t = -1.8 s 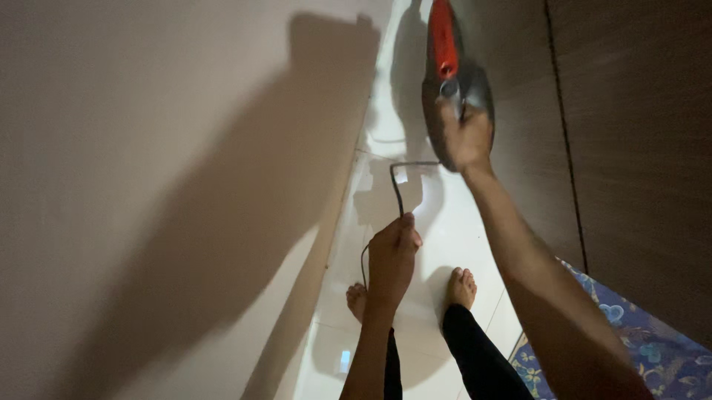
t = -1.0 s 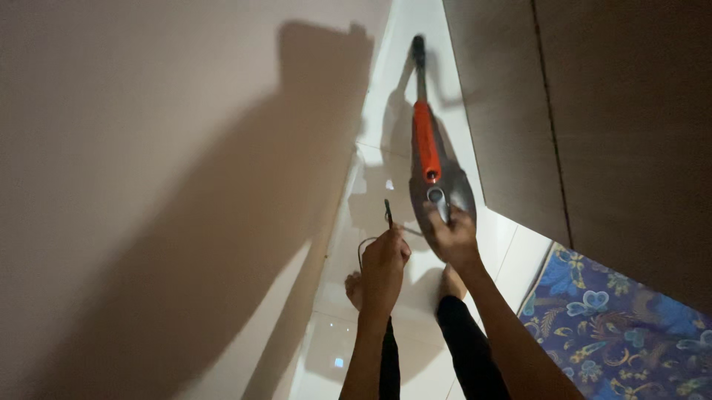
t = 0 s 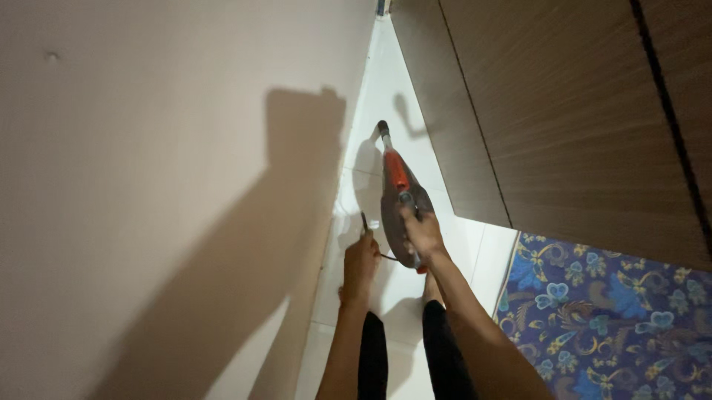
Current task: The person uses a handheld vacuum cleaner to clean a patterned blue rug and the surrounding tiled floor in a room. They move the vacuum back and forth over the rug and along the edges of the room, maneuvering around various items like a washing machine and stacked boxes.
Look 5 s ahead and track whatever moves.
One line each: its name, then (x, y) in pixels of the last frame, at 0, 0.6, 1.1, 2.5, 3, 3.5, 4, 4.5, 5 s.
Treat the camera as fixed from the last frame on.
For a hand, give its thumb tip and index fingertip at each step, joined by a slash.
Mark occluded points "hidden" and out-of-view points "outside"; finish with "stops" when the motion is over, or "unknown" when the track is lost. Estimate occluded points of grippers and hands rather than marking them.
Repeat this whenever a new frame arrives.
grey and red handheld vacuum cleaner: (405, 211) (419, 268) (432, 293) outside outside outside outside outside outside
black power cord: (366, 227) (356, 320) (345, 340) outside outside outside outside outside outside
left hand: (370, 232)/(379, 242) (357, 328)/(359, 357) (340, 362)/(335, 396) outside outside outside outside outside outside
right hand: (404, 207)/(406, 218) (410, 279)/(416, 292) (447, 316)/(444, 312) outside outside outside outside outside outside

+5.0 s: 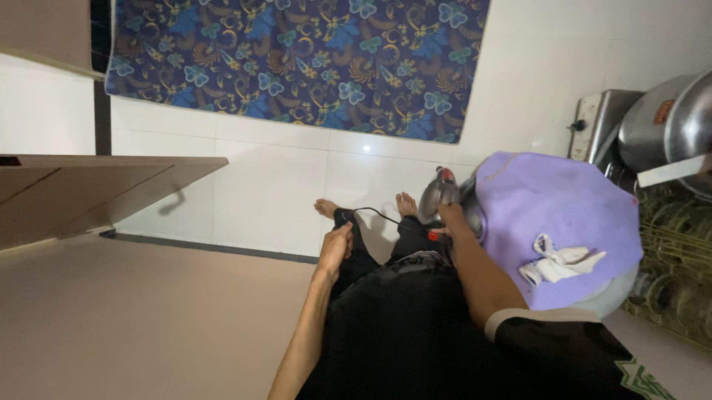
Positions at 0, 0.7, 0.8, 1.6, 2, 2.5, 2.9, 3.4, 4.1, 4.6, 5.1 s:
grey and red handheld vacuum cleaner: (441, 198) (313, 180) (292, 173) (196, 83) (152, 55) (145, 55) (150, 58) (91, 9) (116, 14) outside (97, 56)
black power cord: (362, 211) (242, 205) (226, 197) (216, 110) (134, 59) (114, 85) (135, 91) (102, 8) outside outside outside
left hand: (349, 223)/(348, 240) (244, 207)/(249, 218) (227, 192)/(236, 202) (175, 83)/(179, 76) (137, 50)/(154, 52) (117, 80)/(133, 75) (137, 81)/(143, 72) (102, 17)/(103, 3) outside outside outside
right hand: (434, 204)/(438, 201) (318, 181)/(324, 183) (299, 171)/(305, 172) (165, 73)/(174, 81) (120, 34)/(129, 46) (137, 51)/(136, 42) (144, 50)/(144, 50) (85, 3)/(90, 7) (114, 3)/(118, 8) outside (85, 44)/(93, 56)

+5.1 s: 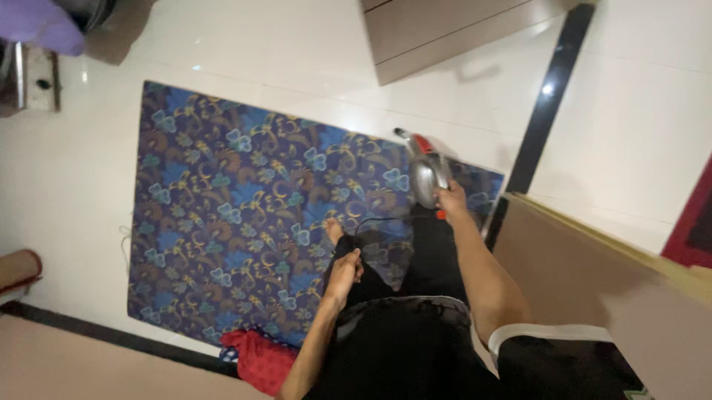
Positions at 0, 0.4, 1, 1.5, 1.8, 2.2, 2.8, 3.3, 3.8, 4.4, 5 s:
grey and red handheld vacuum cleaner: (429, 178) (549, 170) (489, 152) (504, 112) (578, 92) (655, 63) (608, 78) (545, 102) (609, 21) (623, 55) (630, 167)
black power cord: (360, 231) (407, 225) (442, 144) (459, 107) (494, 96) (528, 81) (543, 126) (525, 184) (584, 119) (631, 160) (644, 224)
left hand: (355, 250)/(358, 267) (401, 229)/(403, 246) (441, 147)/(449, 159) (456, 102)/(465, 115) (481, 91)/(487, 104) (522, 84)/(530, 92) (531, 140)/(554, 144) (527, 175)/(540, 170) (585, 136)/(602, 128) (646, 182)/(657, 174) (635, 187)/(639, 179)
right hand: (434, 189)/(438, 180) (530, 176)/(535, 172) (480, 165)/(487, 154) (510, 116)/(513, 110) (588, 87)/(588, 87) (661, 64)/(662, 64) (618, 85)/(608, 78) (569, 101)/(555, 96) (625, 17)/(617, 15) (632, 65)/(618, 62) (653, 168)/(631, 163)

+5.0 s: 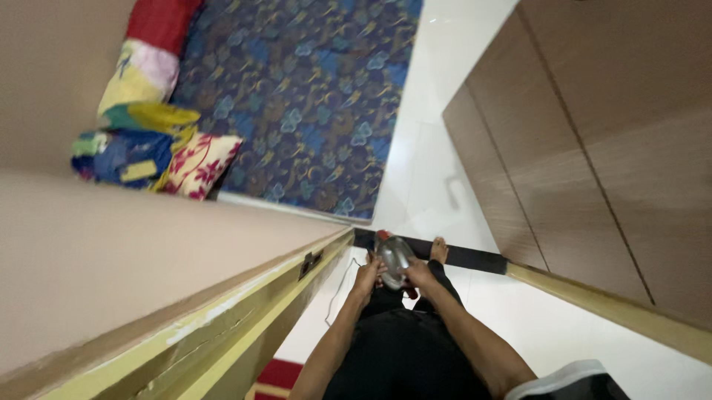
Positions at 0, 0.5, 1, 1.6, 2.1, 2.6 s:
grey and red handheld vacuum cleaner: (394, 258) (406, 235) (402, 215) (432, 218) (434, 253) (392, 277)
black power cord: (350, 271) (358, 272) (430, 248) (452, 265) (452, 304) (369, 311)
brown wooden door with black handle: (590, 156) (590, 156) (590, 156) (594, 100) (573, 113) (529, 137)
left hand: (380, 258)/(385, 265) (412, 231)/(412, 235) (407, 199)/(408, 199) (432, 213)/(438, 220) (430, 243)/(438, 250) (398, 259)/(403, 268)
right hand: (394, 269)/(396, 261) (404, 254)/(403, 236) (415, 197)/(418, 198) outside outside (439, 60)/(448, 60)

